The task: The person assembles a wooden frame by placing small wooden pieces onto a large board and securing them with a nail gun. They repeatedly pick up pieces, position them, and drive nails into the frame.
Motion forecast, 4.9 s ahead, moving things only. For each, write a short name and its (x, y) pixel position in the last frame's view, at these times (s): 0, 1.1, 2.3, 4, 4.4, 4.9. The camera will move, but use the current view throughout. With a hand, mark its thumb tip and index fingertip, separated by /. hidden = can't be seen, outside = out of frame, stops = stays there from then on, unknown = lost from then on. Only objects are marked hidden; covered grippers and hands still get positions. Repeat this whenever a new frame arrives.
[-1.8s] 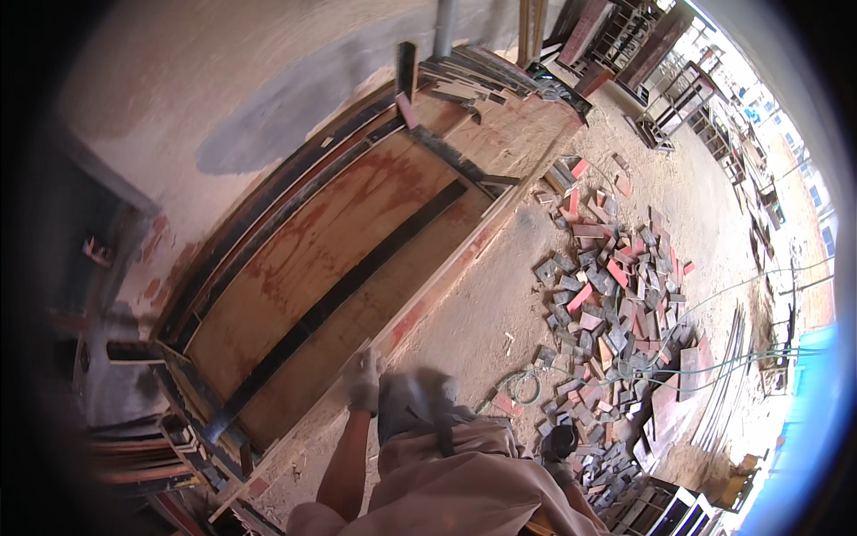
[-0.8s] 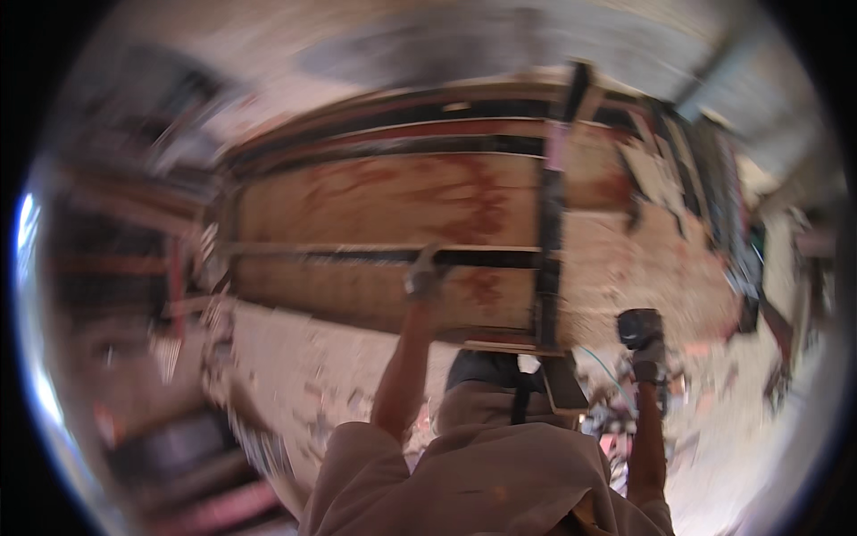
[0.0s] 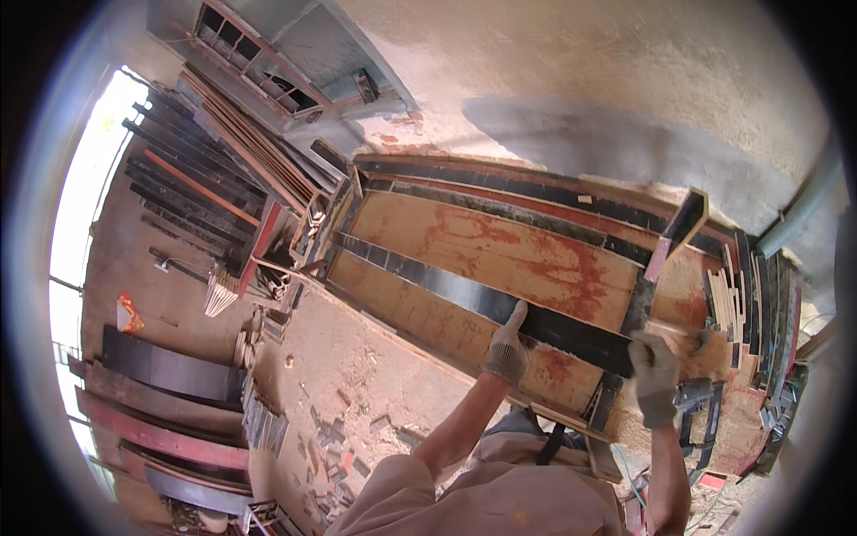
long black plywood strip: (469, 295) (553, 171) (572, 171) stops
pneumatic nail gun: (698, 413) (698, 413) (698, 413) (695, 402) (761, 288) (762, 210)
left hand: (512, 305)/(520, 302) (460, 150)/(465, 150) (477, 150)/(481, 158) (685, 193)/(689, 191) (690, 197)/(691, 192) (696, 197)/(696, 194)
right hand: (635, 348)/(637, 340) (703, 228)/(709, 220) (691, 211)/(685, 210) (682, 399)/(692, 396) (745, 318)/(739, 320) (754, 252)/(754, 262)

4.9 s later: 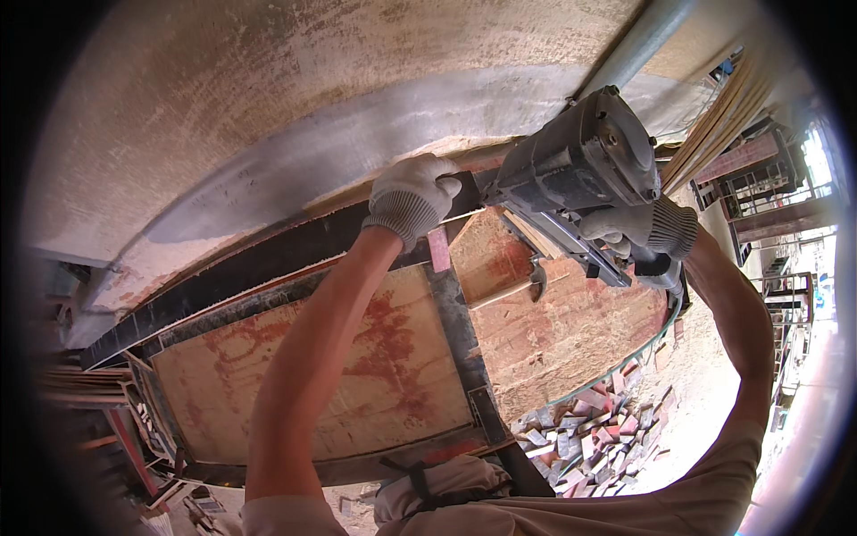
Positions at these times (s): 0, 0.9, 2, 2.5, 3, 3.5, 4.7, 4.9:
long black plywood strip: (268, 261) (266, 261) (268, 260) (277, 238) stops
pneumatic nail gun: (587, 188) (568, 160) (550, 163) (635, 337) (515, 507) (482, 495) (453, 267) (443, 261)
small dark plywood block: hidden hidden hidden hidden (510, 244) (436, 249) (468, 235) (465, 238)
left hand: (455, 180)/(451, 169) (455, 179)/(451, 170) (434, 169)/(430, 173) (497, 239)/(512, 228) (484, 246)/(487, 231) (440, 276)/(441, 274) (453, 247)/(451, 251) (439, 243)/(437, 194)
right hand: (579, 228)/(581, 231) (570, 196)/(594, 201) (535, 177)/(533, 193) (620, 360)/(618, 364) (500, 510)/(497, 514) (461, 502)/(471, 491) (432, 277)/(441, 291) (430, 280)/(432, 281)

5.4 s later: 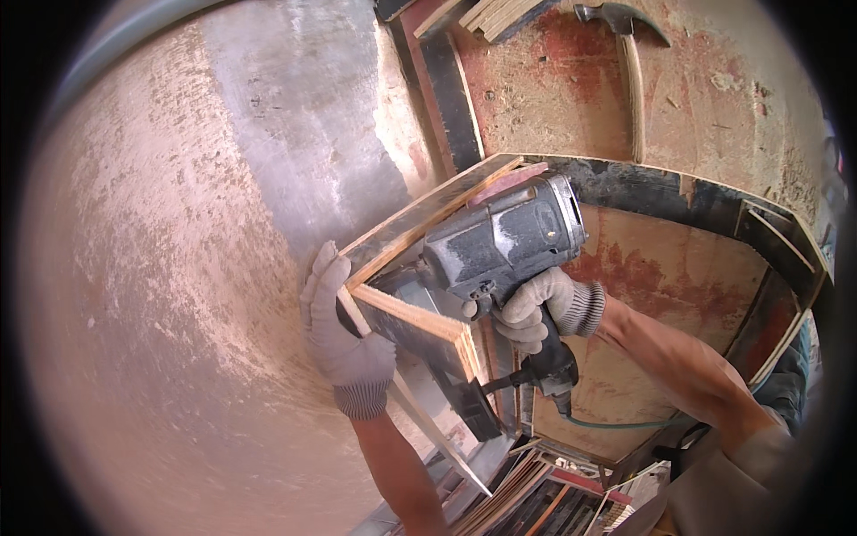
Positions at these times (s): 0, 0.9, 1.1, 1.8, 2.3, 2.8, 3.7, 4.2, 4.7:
long black plywood strip: (406, 399) (408, 405) (409, 406) (427, 448) (436, 414) (435, 425) (422, 458) (418, 450) (416, 426)
pneumatic nail gun: (498, 268) (489, 268) (492, 265) hidden hidden (220, 312) (213, 329) hidden hidden
left hand: (370, 306)/(341, 261) (404, 317)/(368, 286) (383, 313)/(293, 275) (408, 321)/(400, 310) (387, 283)/(428, 227) (378, 264)/(445, 221) (369, 290)/(436, 236) (369, 283)/(418, 232) (502, 125)/(539, 105)
right hand: (508, 316)/(472, 314) (514, 304)/(472, 316) (523, 287)/(482, 306) unknown

